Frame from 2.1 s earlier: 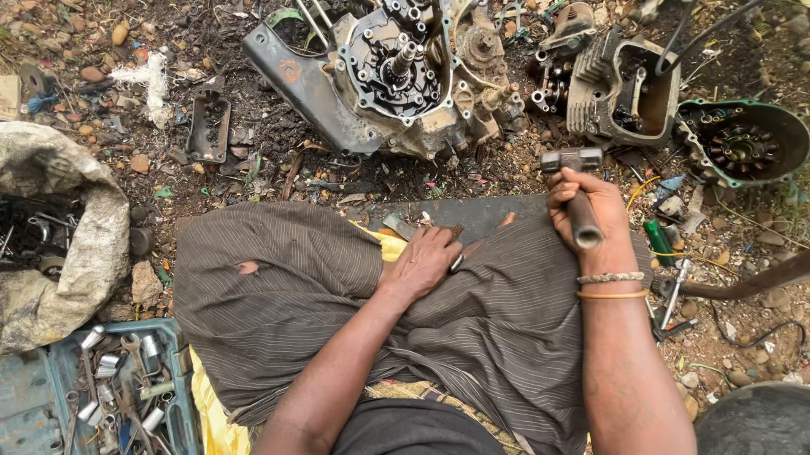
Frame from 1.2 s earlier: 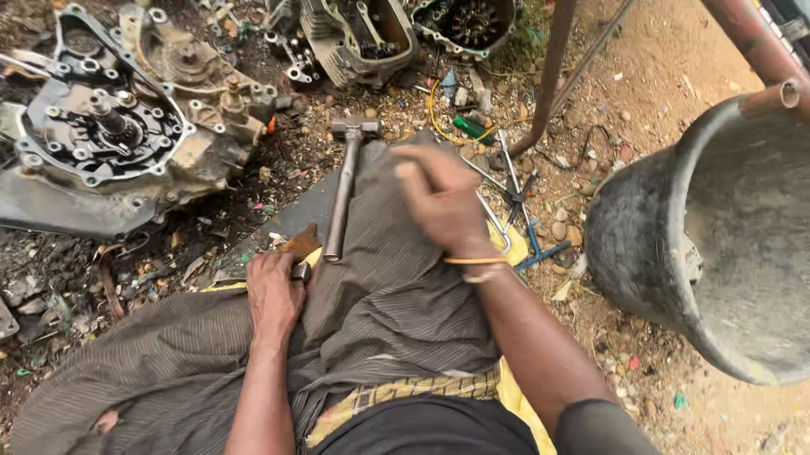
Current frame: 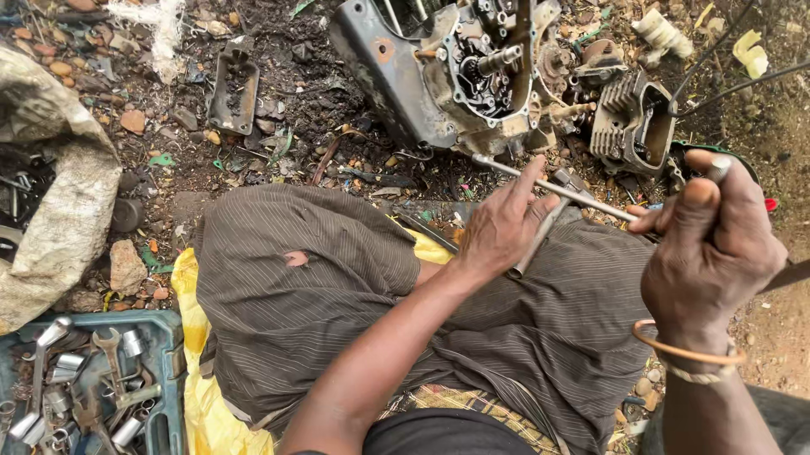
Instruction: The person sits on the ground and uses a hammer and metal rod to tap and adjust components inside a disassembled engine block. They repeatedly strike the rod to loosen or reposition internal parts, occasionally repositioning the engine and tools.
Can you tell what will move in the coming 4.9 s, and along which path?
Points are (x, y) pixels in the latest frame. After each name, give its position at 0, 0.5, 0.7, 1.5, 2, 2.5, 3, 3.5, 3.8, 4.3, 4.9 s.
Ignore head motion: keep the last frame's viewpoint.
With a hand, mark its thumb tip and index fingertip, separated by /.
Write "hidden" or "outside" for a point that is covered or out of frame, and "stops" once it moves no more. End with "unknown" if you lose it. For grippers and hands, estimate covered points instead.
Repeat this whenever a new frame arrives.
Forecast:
T-handle socket wrench with black grip: (607, 210) (576, 134) (562, 128) (582, 151) (562, 142) (561, 139) (599, 125) (590, 117) (578, 131) (607, 131) (594, 127)
flat steel bar: (430, 234) (430, 234) (430, 234) (430, 234) (430, 234) (428, 231) (426, 229) (753, 243) (657, 118) outside (453, 245)
engine crankcase with mounting bracket: (468, 70) (468, 70) (468, 70) (468, 70) (468, 70) (468, 70) (468, 70) (473, 51) (481, 61) stops
left hand: (555, 204)/(541, 154) (518, 148)/(519, 123) (511, 156)/(518, 129) (504, 163)/(515, 134) (501, 157)/(507, 129) (576, 161)/(598, 117) (564, 128)/(587, 128) (556, 130)/(572, 129) (550, 138)/(566, 138) (568, 136)/(572, 145) (566, 147)/(565, 131)
right hand: (698, 190)/(689, 162) (647, 62)/(640, 30) (577, 80)/(560, 17) (621, 136)/(617, 136) (582, 141)/(592, 148) (529, 124)/(560, 88) (440, 246)/(440, 230) (655, 279)/(661, 262) (735, 187)/(713, 151) (775, 221)/(758, 204) (451, 260)/(445, 270)

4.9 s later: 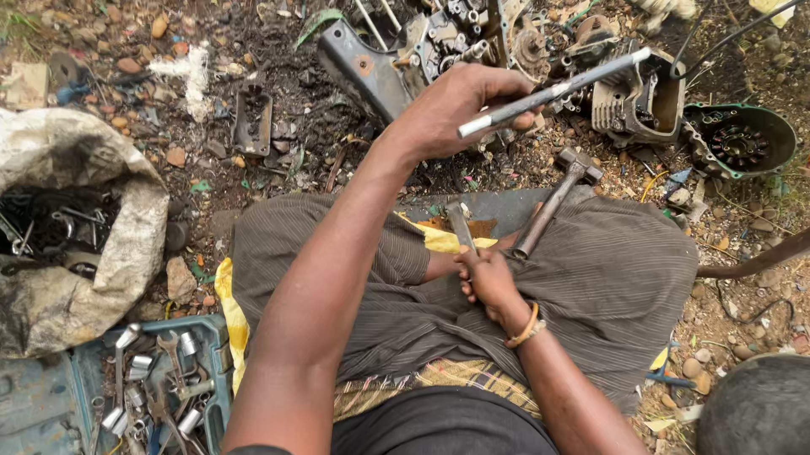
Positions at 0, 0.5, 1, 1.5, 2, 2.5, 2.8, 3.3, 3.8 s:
T-handle socket wrench with black grip: (544, 97) (542, 112) (592, 93) (598, 108) (560, 103) (568, 142) (552, 190) (530, 172) (556, 175)
flat steel bar: (463, 235) (424, 229) stops
engine crankcase with mounting bracket: (443, 57) (443, 57) (444, 62) (449, 80) (448, 80) (451, 100) (451, 95) (438, 77) (455, 81)
left hand: (533, 122)/(534, 108) (514, 127)/(533, 111) (556, 119)/(579, 57) (570, 140)/(567, 86) (544, 130)/(553, 103) (558, 168)/(562, 129) (566, 207)/(568, 184) (589, 200)/(588, 166) (631, 198)/(626, 150)
right hand: (464, 251)/(459, 261) (712, 99)/(648, 104) (694, 24)/(652, 39) (684, 38)/(646, 43) (618, 25)/(603, 33) (632, 54)/(619, 64) (650, 108)/(618, 124) (686, 120)/(645, 149) (698, 118)/(660, 143)

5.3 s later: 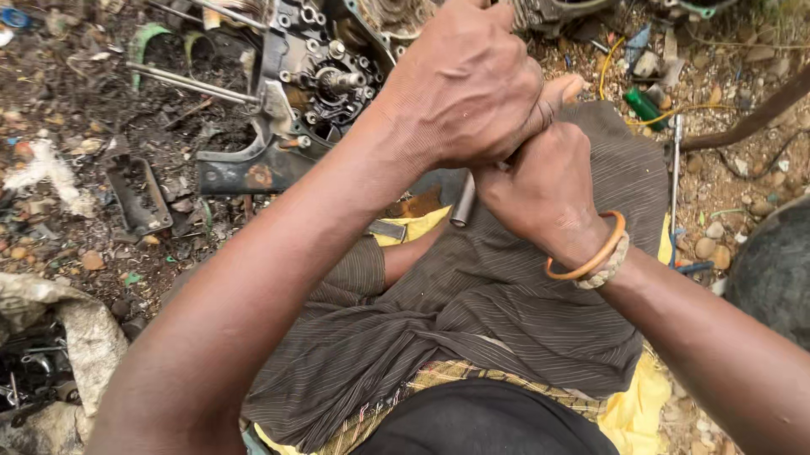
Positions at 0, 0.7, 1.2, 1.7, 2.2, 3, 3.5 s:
T-handle socket wrench with black grip: (506, 152) (519, 118) (525, 117) (529, 97) (513, 84) (508, 92) (514, 97)
flat steel bar: (383, 230) (383, 230) (383, 230) (362, 209) (371, 214) (471, 239) (641, 115)
engine crankcase with mounting bracket: (323, 88) (335, 89) (345, 98) (319, 75) stops
right hand: (495, 157)/(512, 168) (484, 127)/(505, 122) (519, 107)/(548, 77) (375, 223)/(375, 216) (381, 230)/(386, 211) (489, 289)/(469, 279) (609, 162)/(590, 157)

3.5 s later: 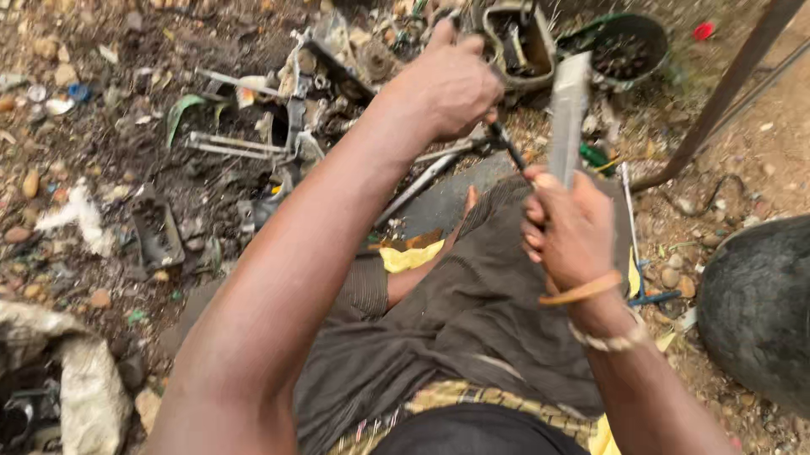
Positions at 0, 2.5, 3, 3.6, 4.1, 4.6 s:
T-handle socket wrench with black grip: (481, 139) (500, 129) (474, 110) (503, 122) (484, 133) (462, 145)
flat steel bar: (566, 133) hidden hidden hidden hidden (547, 148)
engine crankcase with mounting bracket: (327, 107) (327, 107) (327, 107) (360, 107) (336, 116) (361, 119)
right hand: (548, 167)/(536, 167) (489, 114)/(500, 128) (483, 86)/(494, 101) (493, 100)/(502, 104) (469, 107)/(483, 102) (475, 153)/(482, 126)

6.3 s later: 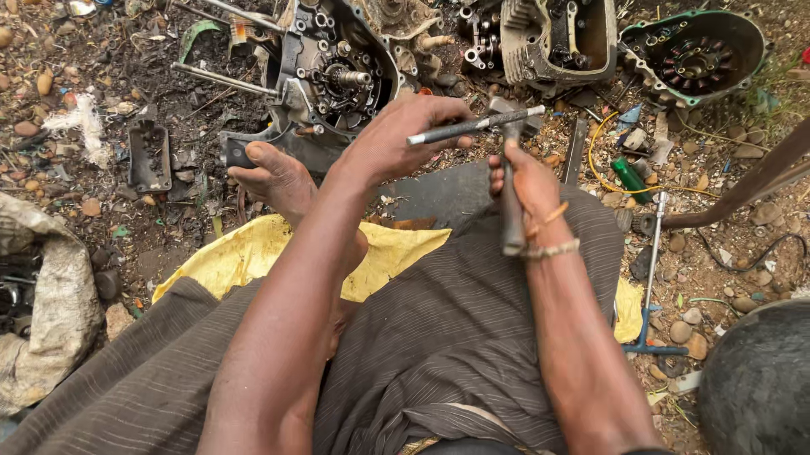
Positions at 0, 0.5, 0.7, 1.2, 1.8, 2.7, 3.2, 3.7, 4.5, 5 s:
steel hammer with pipe handle: (511, 171) (691, 264) (535, 191) (569, 197) (439, 140) stops
T-handle socket wrench with black grip: (458, 129) (463, 129) (457, 142) (459, 145) (457, 149) (460, 160) (456, 163) (459, 155) (459, 167) (490, 179)
engine crankcase with mounting bracket: (339, 78) (339, 78) (339, 78) (339, 78) (339, 78) (335, 87) (331, 85) (339, 80) (327, 82) (333, 96)
left hand: (472, 143)/(461, 138) (467, 138)/(470, 127) (461, 139)/(470, 144) (463, 142)/(472, 141) (447, 143)/(461, 131) (486, 182)/(473, 185) (499, 191)/(494, 159) (505, 173)/(492, 156) (513, 190)/(504, 177) (524, 230)/(525, 179)
right hand: (505, 143)/(503, 144) (633, 246)/(669, 214) (513, 207)/(518, 190) (547, 210)/(539, 206) (528, 144)/(501, 144) (566, 108)/(539, 115) (577, 113)/(553, 134) (561, 88)/(534, 102) (540, 90)/(522, 92) (534, 168)/(509, 173)

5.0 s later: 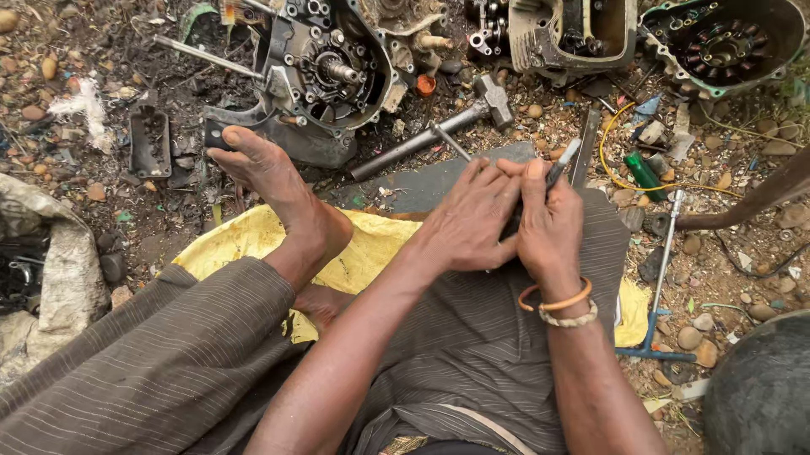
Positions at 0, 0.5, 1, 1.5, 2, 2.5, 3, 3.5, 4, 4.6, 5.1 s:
T-handle socket wrench with black grip: (487, 174) (467, 155) (466, 148) (473, 146) (469, 145) (479, 139) (482, 130) (475, 126) (479, 130) (494, 123) (487, 121)
flat steel bar: (586, 149) (586, 149) (586, 149) (586, 149) (590, 145) (594, 141) (706, 103) (716, 224) (570, 110) (588, 113) (675, 190)
left hand: (522, 229)/(525, 175) (507, 199)/(510, 154) (457, 151)/(460, 128) (454, 144)/(465, 126) (498, 164)/(517, 132) (505, 153)/(519, 135) (519, 139)/(532, 131) (502, 133)/(521, 117) (509, 148)/(523, 129) (503, 131)/(525, 109) (518, 127)/(534, 121)
right hand: (534, 164)/(508, 168) (522, 140)/(500, 163) (522, 117)/(499, 131) (512, 117)/(510, 123) (574, 98)/(511, 107) (574, 172)/(609, 162) (699, 117)/(686, 111) (767, 220)/(743, 198) (547, 136)/(567, 125) (570, 121)/(572, 122) (686, 164)/(697, 143)

